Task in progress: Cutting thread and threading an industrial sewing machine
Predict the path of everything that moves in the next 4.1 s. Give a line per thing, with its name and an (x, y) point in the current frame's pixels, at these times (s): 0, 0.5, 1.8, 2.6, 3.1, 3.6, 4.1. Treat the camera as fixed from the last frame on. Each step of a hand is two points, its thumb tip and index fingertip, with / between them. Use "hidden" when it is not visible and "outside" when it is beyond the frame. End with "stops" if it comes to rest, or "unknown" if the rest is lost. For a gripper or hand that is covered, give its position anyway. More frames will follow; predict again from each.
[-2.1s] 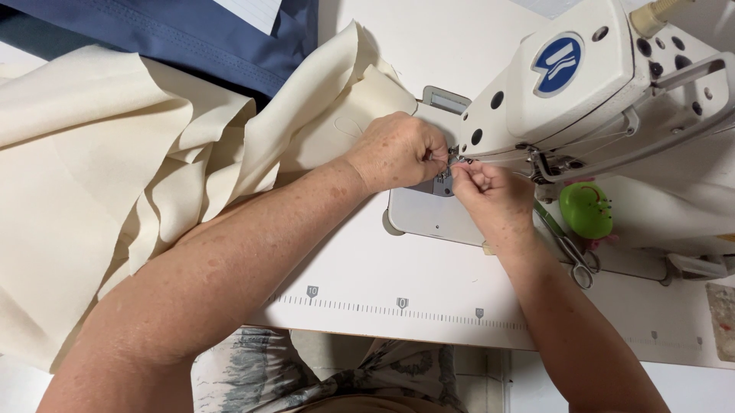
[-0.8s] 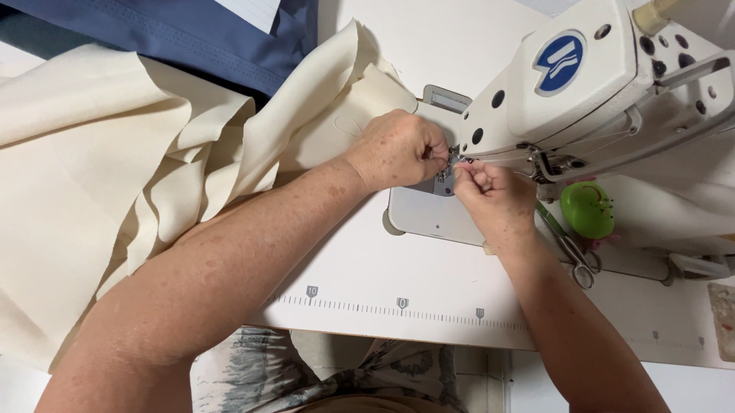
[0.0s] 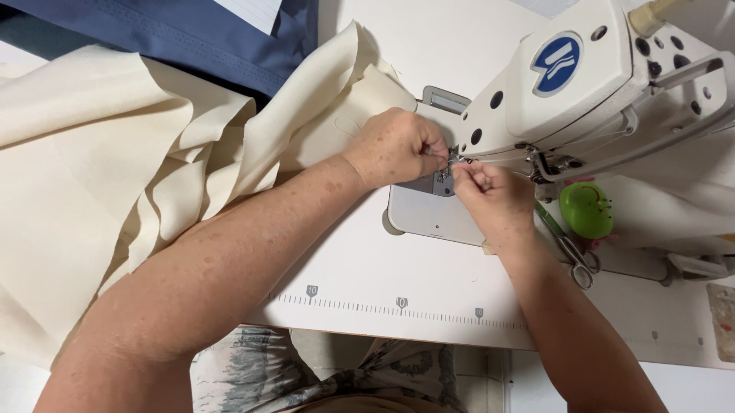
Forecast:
thin white sewing thread: (450, 162) (453, 167) (450, 171) (449, 162) (425, 167) (455, 182) (449, 166)
left hand: (438, 158)/(442, 159) (438, 171)/(445, 166) (440, 165)/(444, 166) (430, 158)/(436, 160) (420, 36)/(415, 32) (442, 188)/(450, 188) (434, 163)/(438, 167)
right hand: (462, 175)/(463, 172) (525, 405)/(496, 402) (452, 173)/(453, 170) (461, 172)/(462, 179) (465, 169)/(468, 176) (464, 172)/(462, 183) (466, 169)/(463, 184)

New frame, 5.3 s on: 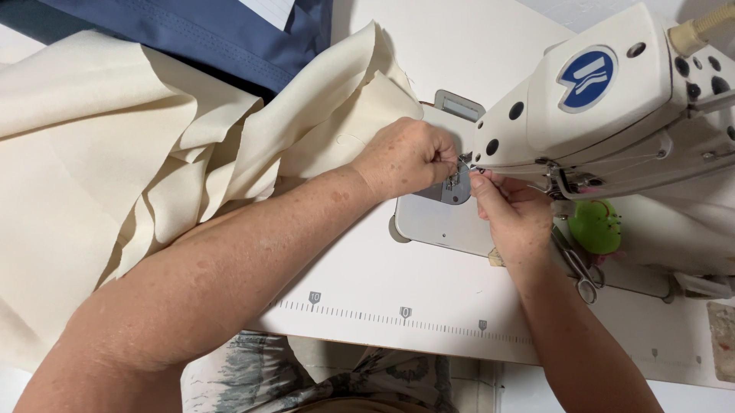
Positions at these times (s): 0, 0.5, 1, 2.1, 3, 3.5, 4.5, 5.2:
right hand: (476, 176)/(473, 190) (477, 176)/(472, 190) (475, 178)/(472, 185) (471, 179)/(471, 172) (470, 178)/(471, 172) (470, 178)/(472, 172) (474, 181)/(466, 178) (473, 179)/(464, 176)

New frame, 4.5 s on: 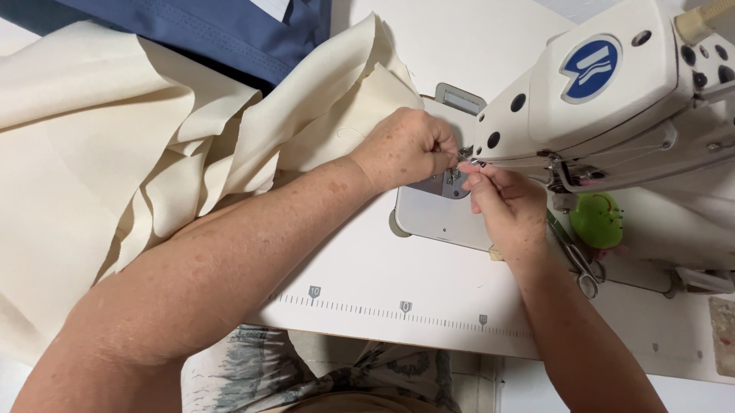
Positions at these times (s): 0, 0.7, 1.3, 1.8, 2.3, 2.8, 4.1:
right hand: (475, 176)/(467, 173) (474, 174)/(465, 171) (476, 172)/(467, 168) (475, 171)/(467, 169) (475, 172)/(467, 169) (474, 172)/(468, 169) (470, 169)/(474, 159)

